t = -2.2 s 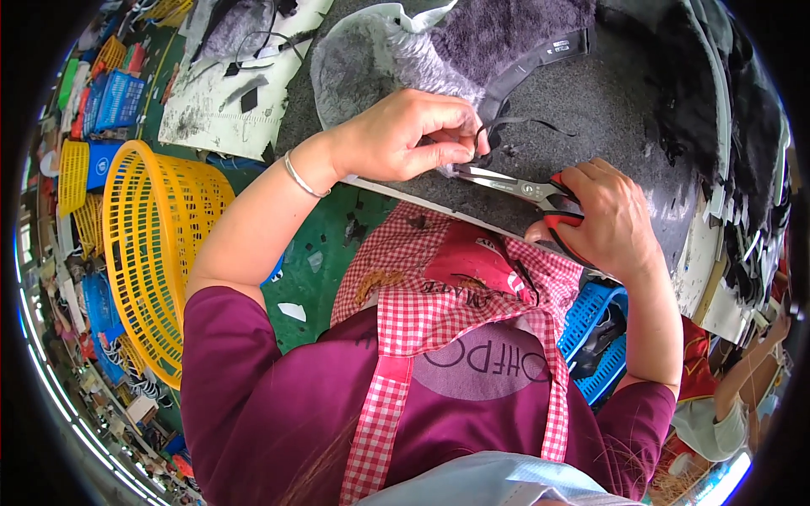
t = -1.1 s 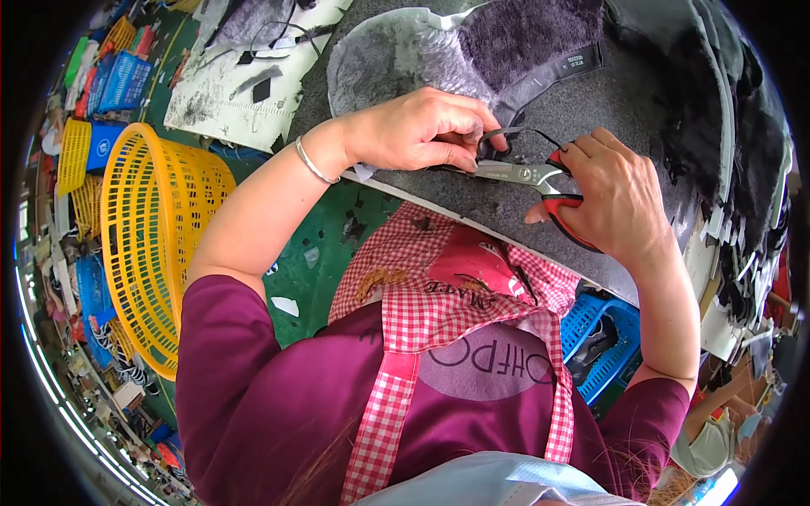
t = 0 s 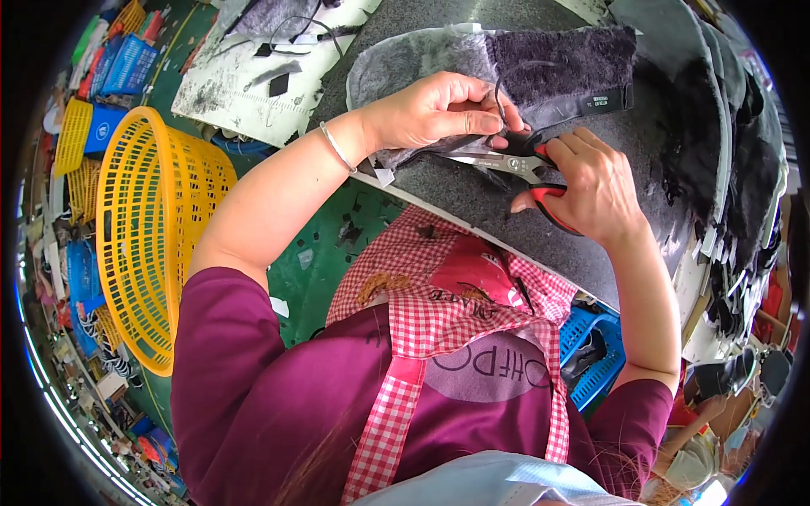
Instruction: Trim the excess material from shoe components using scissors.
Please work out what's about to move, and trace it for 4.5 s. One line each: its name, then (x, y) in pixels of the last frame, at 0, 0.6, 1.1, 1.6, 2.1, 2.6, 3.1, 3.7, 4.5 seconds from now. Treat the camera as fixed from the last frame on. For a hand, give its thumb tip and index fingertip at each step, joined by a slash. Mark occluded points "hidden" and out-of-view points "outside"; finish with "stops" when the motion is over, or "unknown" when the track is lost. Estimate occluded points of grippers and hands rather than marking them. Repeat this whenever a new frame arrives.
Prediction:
red-and-black-handled scissors: (519, 166) (509, 162) (503, 177) (439, 260) (599, 215) (691, 205) (731, 206) (741, 141) (618, 302)
grey and purple fur-lined boot panel: (489, 78) (489, 74) (500, 95) (504, 103) (504, 103) (522, 103) outside outside (334, 3)
grey and purple fur-lined boot panel: (690, 95) (690, 95) (690, 95) (690, 95) (690, 95) (690, 95) (690, 95) (678, 51) (500, 79)
thin black trimmed strip: (499, 101) (497, 95) (499, 108) (462, 119) hidden hidden hidden hidden hidden
left hand: (502, 123)/(517, 127) (499, 123)/(513, 126) (502, 128)/(515, 134) (477, 90)/(482, 102) (320, 272)/(322, 266) (516, 83)/(502, 48) unknown
right hand: (524, 201)/(553, 153) (506, 209)/(541, 157) (503, 220)/(533, 168) (456, 281)/(481, 231) (556, 245)/(604, 219) (662, 208)/(693, 221) (719, 198)/(746, 212) (724, 147)/(744, 153) (598, 340)/(584, 293)

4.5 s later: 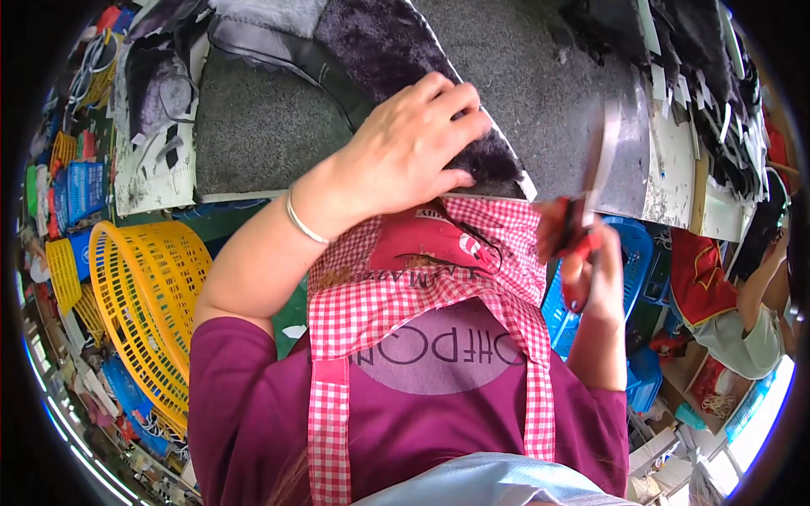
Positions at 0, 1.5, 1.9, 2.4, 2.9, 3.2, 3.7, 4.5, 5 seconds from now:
red-and-black-handled scissors: (583, 209) (546, 200) (530, 183) (508, 183) (497, 182) (488, 179) (489, 179) (578, 182) (576, 180)
grey and purple fur-lined boot panel: (348, 38) (371, 38) (379, 34) (379, 32) (376, 28) (379, 23) (358, 29) (336, 73) (335, 71)
left hand: (463, 174)/(471, 130) (462, 165)/(451, 151) (463, 168)/(454, 152) (416, 162)/(405, 141) (411, 152)/(407, 144) (409, 147)/(406, 141) (428, 149)/(419, 139) (535, 149)/(542, 155) (542, 134)/(555, 138)
right hand: (566, 267)/(541, 213) (558, 233)/(576, 195) (542, 209)/(554, 170) (520, 210)/(534, 170) (507, 211)/(528, 169) (496, 207)/(514, 165) (511, 209)/(528, 169) (589, 218)/(601, 181) (579, 220)/(606, 186)

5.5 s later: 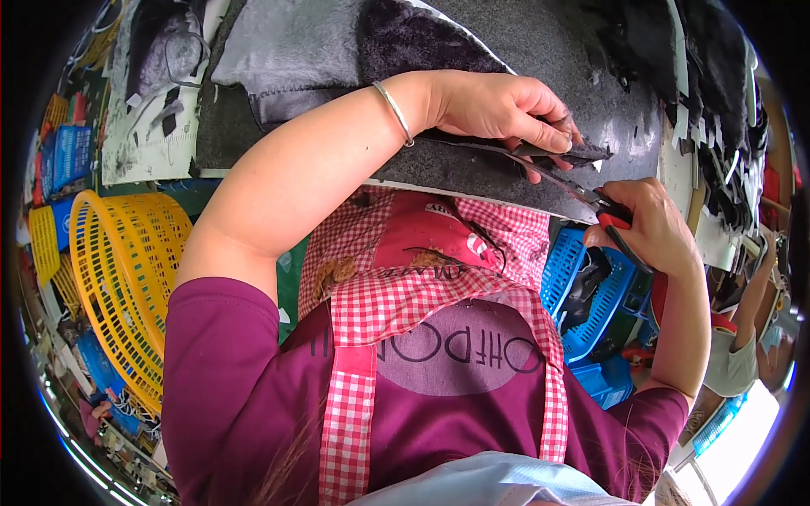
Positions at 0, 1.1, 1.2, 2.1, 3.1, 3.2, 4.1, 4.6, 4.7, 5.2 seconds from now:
red-and-black-handled scissors: (587, 197) (514, 159) (510, 157) (513, 147) (474, 138) (474, 135) (453, 151) (456, 172) (459, 176) (475, 173)
grey and purple fur-lined boot panel: (367, 48) (356, 51) (356, 51) (427, 107) (415, 92) (415, 92) (397, 77) (385, 97) (386, 97) (394, 98)
left hand: (568, 147)/(574, 152) (500, 77)/(491, 60) (441, 118)/(448, 98) (448, 139)/(460, 131) (474, 94)/(488, 89) (475, 95)/(493, 89) (355, 48)/(329, 5) (332, 156)/(333, 162) (331, 159)/(332, 161) (338, 160)/(344, 129)
right hand: (584, 233)/(610, 208) (531, 191)/(565, 161) (529, 187)/(563, 160) (537, 177)/(561, 144) (482, 179)/(522, 131) (483, 176)/(523, 126) (459, 194)/(495, 159) (461, 215)/(498, 168) (458, 225)/(497, 179) (468, 218)/(515, 166)

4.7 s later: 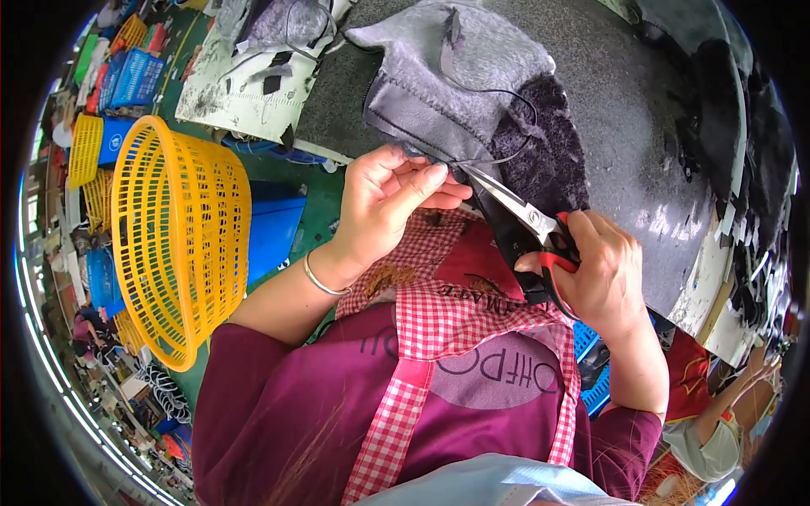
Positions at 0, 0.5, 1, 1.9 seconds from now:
red-and-black-handled scissors: (537, 221) (553, 222) (550, 235) (551, 232)
grey and purple fur-lined boot panel: (496, 133) (506, 136) (517, 144) (530, 160)
left hand: (436, 171)/(435, 174) (445, 175)/(458, 149) (461, 197)/(478, 177) (466, 200)/(481, 186)
right hand: (525, 264)/(568, 233) (536, 260)/(587, 225) (534, 271)/(579, 238) (548, 265)/(587, 236)

